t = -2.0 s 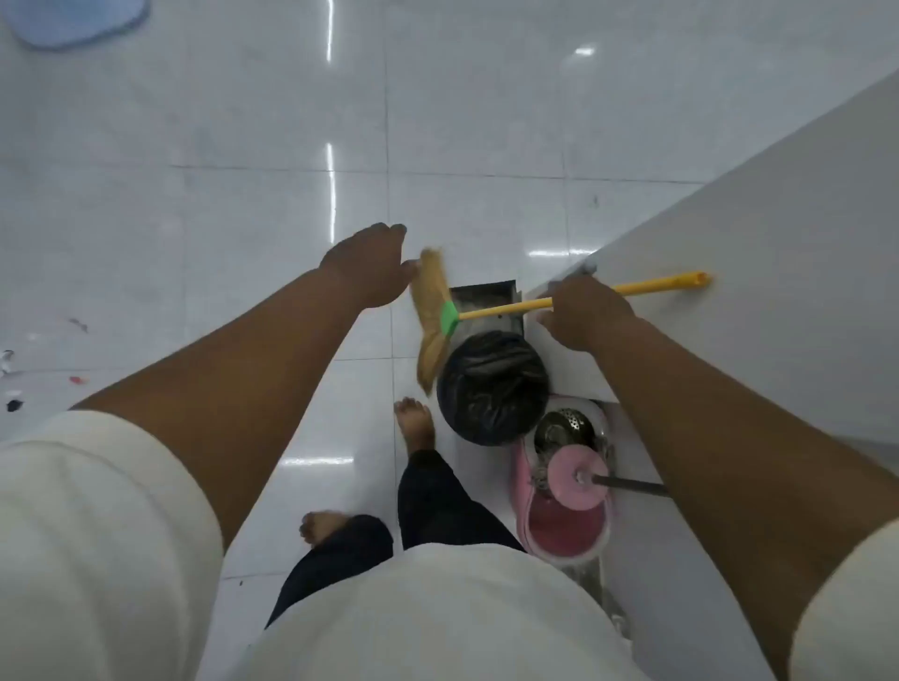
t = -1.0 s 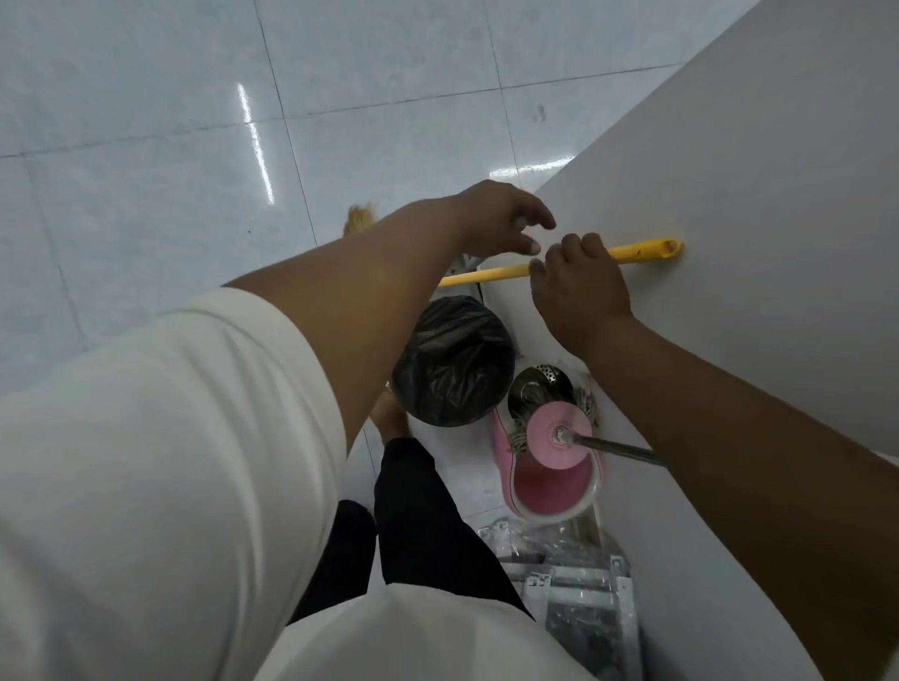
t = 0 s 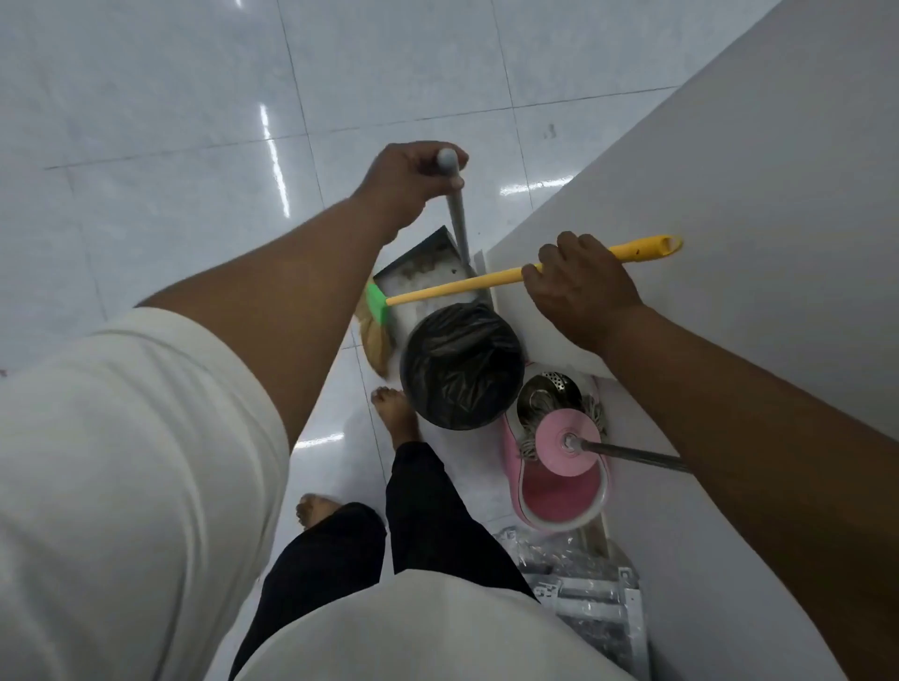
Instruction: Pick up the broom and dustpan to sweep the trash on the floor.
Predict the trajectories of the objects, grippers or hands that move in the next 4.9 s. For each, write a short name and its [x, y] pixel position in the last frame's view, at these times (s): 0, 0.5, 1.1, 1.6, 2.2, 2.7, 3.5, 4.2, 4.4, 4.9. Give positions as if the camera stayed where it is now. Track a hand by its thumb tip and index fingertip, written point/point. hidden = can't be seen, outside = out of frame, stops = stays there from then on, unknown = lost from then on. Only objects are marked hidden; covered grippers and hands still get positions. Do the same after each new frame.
yellow-handled straw broom: [433, 292] [338, 346] [248, 476] [197, 543] [39, 577] outside outside outside outside outside
long-handled metal dustpan: [428, 274] [300, 284] [124, 346] [26, 471] [11, 587] outside outside outside outside outside
left hand: [452, 190]/[458, 163] [190, 151]/[171, 128] outside outside outside outside outside outside outside outside
right hand: [548, 270]/[549, 278] [458, 295]/[455, 288] [335, 439]/[342, 465] [287, 476]/[305, 493] [110, 520]/[140, 530] outside/[3, 591] outside outside outside outside

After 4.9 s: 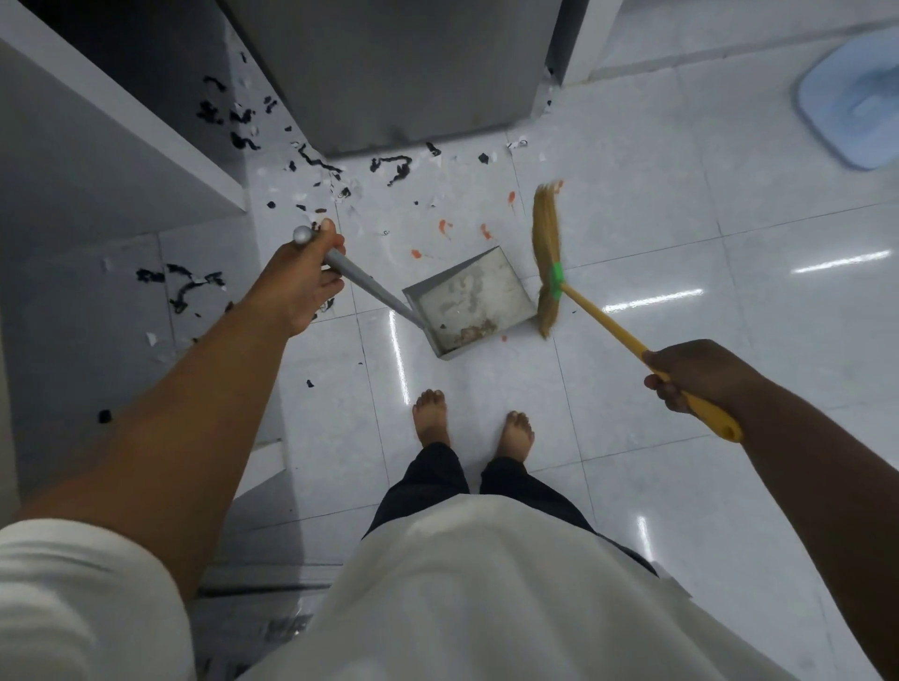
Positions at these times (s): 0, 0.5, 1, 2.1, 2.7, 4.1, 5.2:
yellow-handled straw broom: [586, 305] [627, 299] [667, 317] [749, 190] [677, 96] outside outside
long-handled metal dustpan: [469, 302] [447, 310] [464, 277] [557, 216] [528, 140] [573, 26] outside
left hand: [336, 227]/[350, 251] [324, 213]/[338, 238] [348, 175]/[359, 205] [445, 112]/[449, 135] [420, 53]/[426, 71] outside outside
right hand: [648, 357]/[648, 374] [695, 374]/[692, 381] [706, 385]/[702, 394] [785, 268]/[773, 272] [728, 168]/[721, 173] [773, 19]/[766, 32] outside

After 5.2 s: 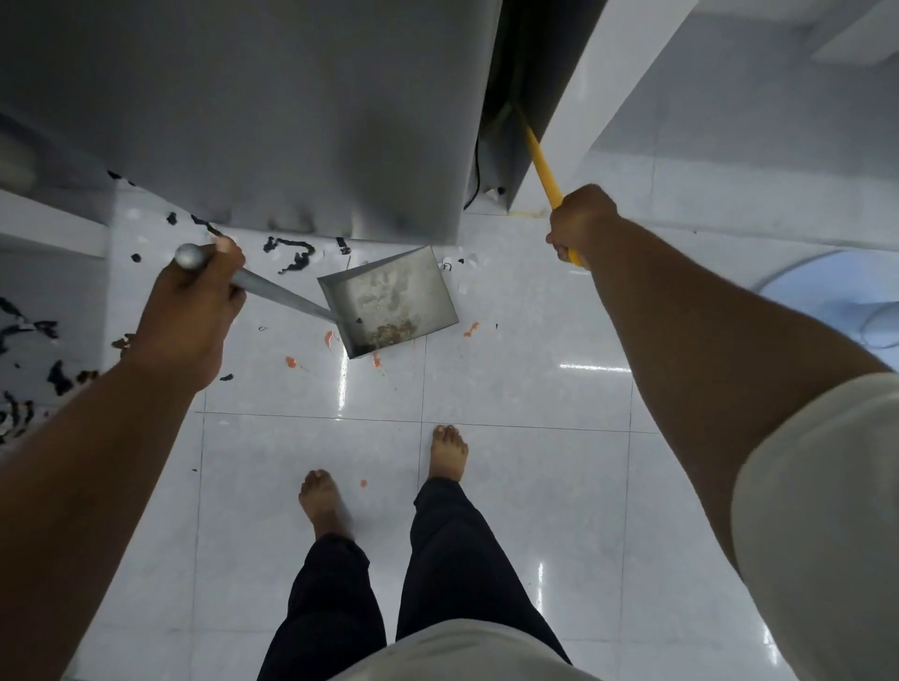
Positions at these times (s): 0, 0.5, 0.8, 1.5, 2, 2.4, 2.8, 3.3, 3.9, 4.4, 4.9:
yellow-handled straw broom: [534, 147] [546, 143] [554, 116] [511, 240] [489, 345] [449, 390] [490, 404] [387, 387] [404, 405] [239, 405] [327, 428]
long-handled metal dustpan: [388, 302] [385, 326] [382, 319] [387, 334] [350, 395] [286, 436] [259, 464] [265, 491] [172, 511] [117, 524] [99, 528]
left hand: [230, 241]/[240, 256] [222, 238]/[235, 255] [214, 241]/[232, 254] [212, 269]/[234, 280] [170, 307]/[180, 325] [62, 332]/[71, 365] [23, 365]/[47, 388] outside/[3, 454] outside outside outside
right hand: [556, 222]/[554, 221] [631, 285]/[623, 263] [624, 209]/[611, 205] [537, 302]/[535, 302] [565, 464]/[570, 469] [515, 517]/[519, 530] [541, 528]/[528, 533] [462, 472]/[455, 479] [479, 513]/[478, 513] [341, 490]/[331, 498] [403, 514]/[394, 522]

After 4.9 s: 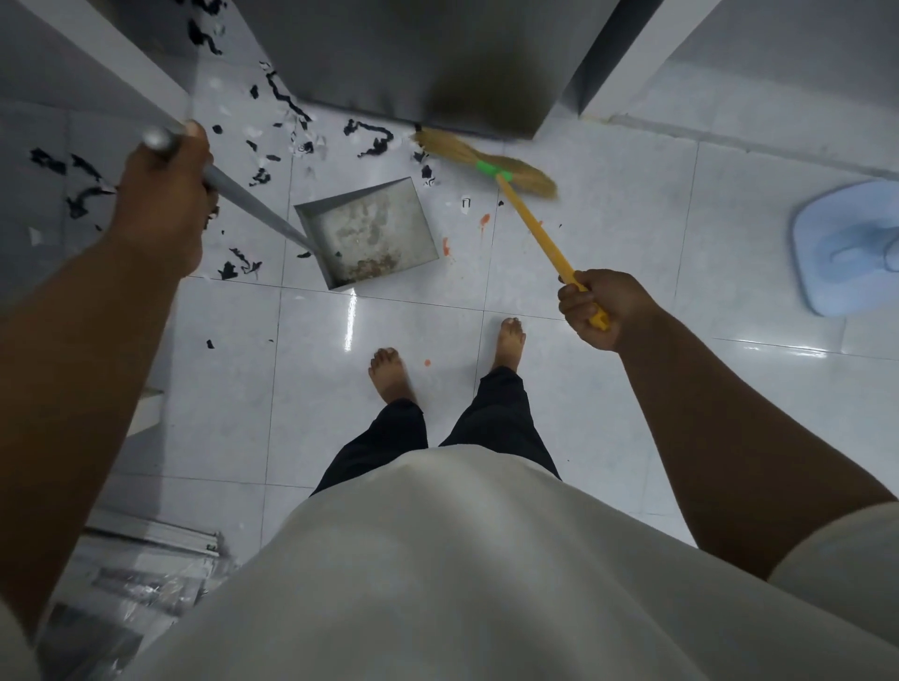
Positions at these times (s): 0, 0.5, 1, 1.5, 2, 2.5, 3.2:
yellow-handled straw broom: [515, 202] [427, 150] [398, 213] [349, 146] [359, 195] [264, 139] [355, 141]
long-handled metal dustpan: [367, 233] [347, 248] [308, 257] [264, 268] [244, 270] [212, 280] [239, 261]
left hand: [196, 125]/[205, 155] [163, 136]/[177, 160] [122, 169]/[126, 197] [54, 174]/[68, 208] [27, 213]/[44, 229] outside/[17, 229] outside/[25, 248]
right hand: [571, 281]/[567, 284] [511, 258]/[504, 260] [455, 283]/[449, 284] [459, 257]/[460, 263] [409, 240]/[402, 242] [379, 253]/[390, 251] [444, 205]/[443, 222]

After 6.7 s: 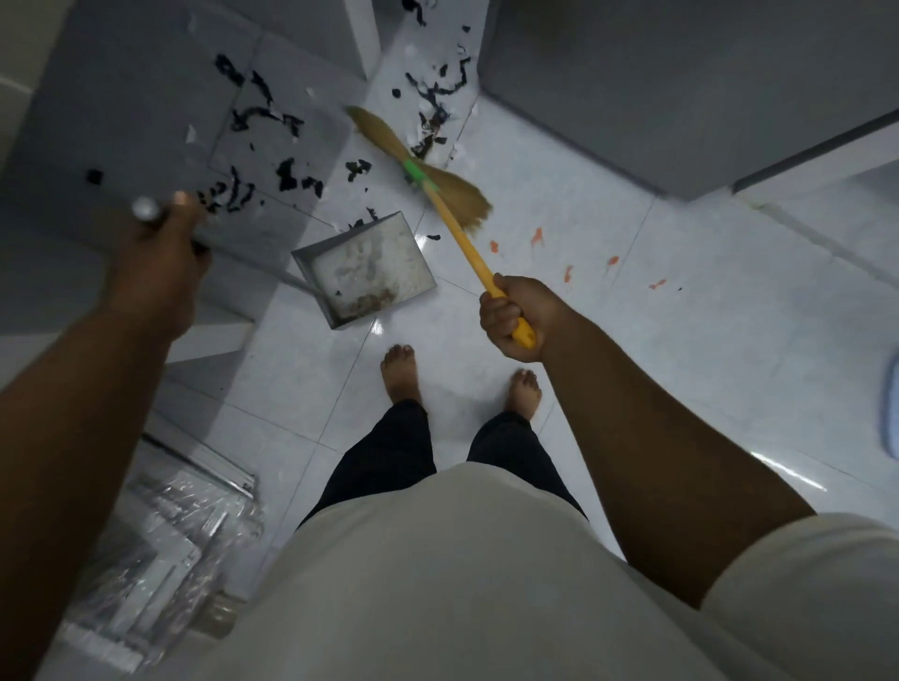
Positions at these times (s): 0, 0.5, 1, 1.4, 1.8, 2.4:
yellow-handled straw broom: [440, 205] [433, 137] [330, 199] [372, 214] [376, 327] [361, 350]
long-handled metal dustpan: hidden hidden [268, 308] [264, 346] [319, 406] [305, 458]
right hand: [490, 281]/[495, 298] [509, 225]/[510, 248] [435, 269]/[439, 290] [472, 273]/[480, 298] [472, 362]/[484, 385] [450, 386]/[457, 412]

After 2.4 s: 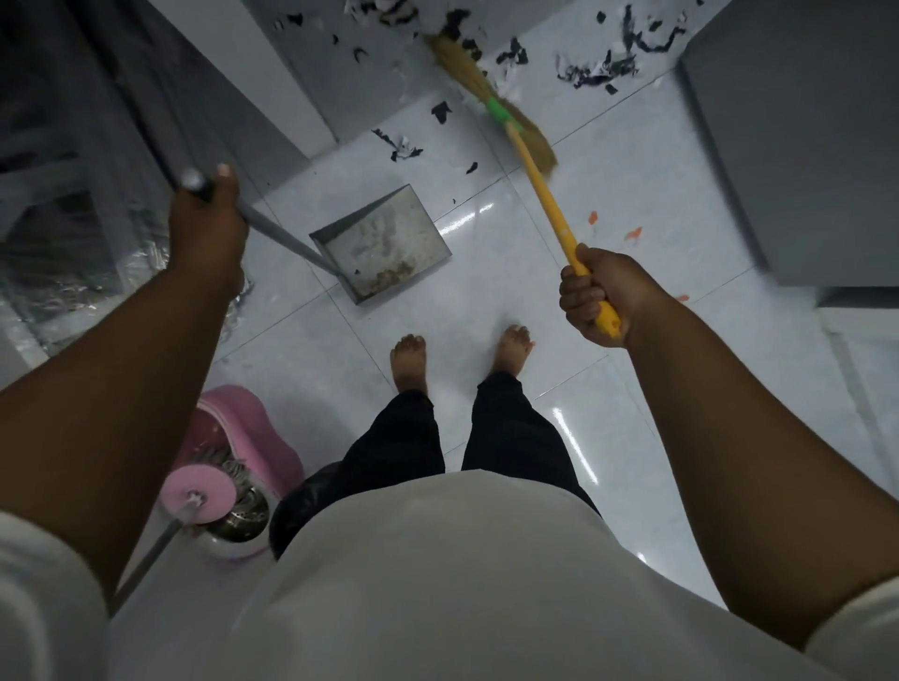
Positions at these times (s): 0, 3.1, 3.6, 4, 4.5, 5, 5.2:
yellow-handled straw broom: [525, 154] hidden [427, 122] [435, 121] [437, 116] [432, 126] [434, 126]
long-handled metal dustpan: [381, 243] hidden [313, 203] [311, 200] [307, 195] stops

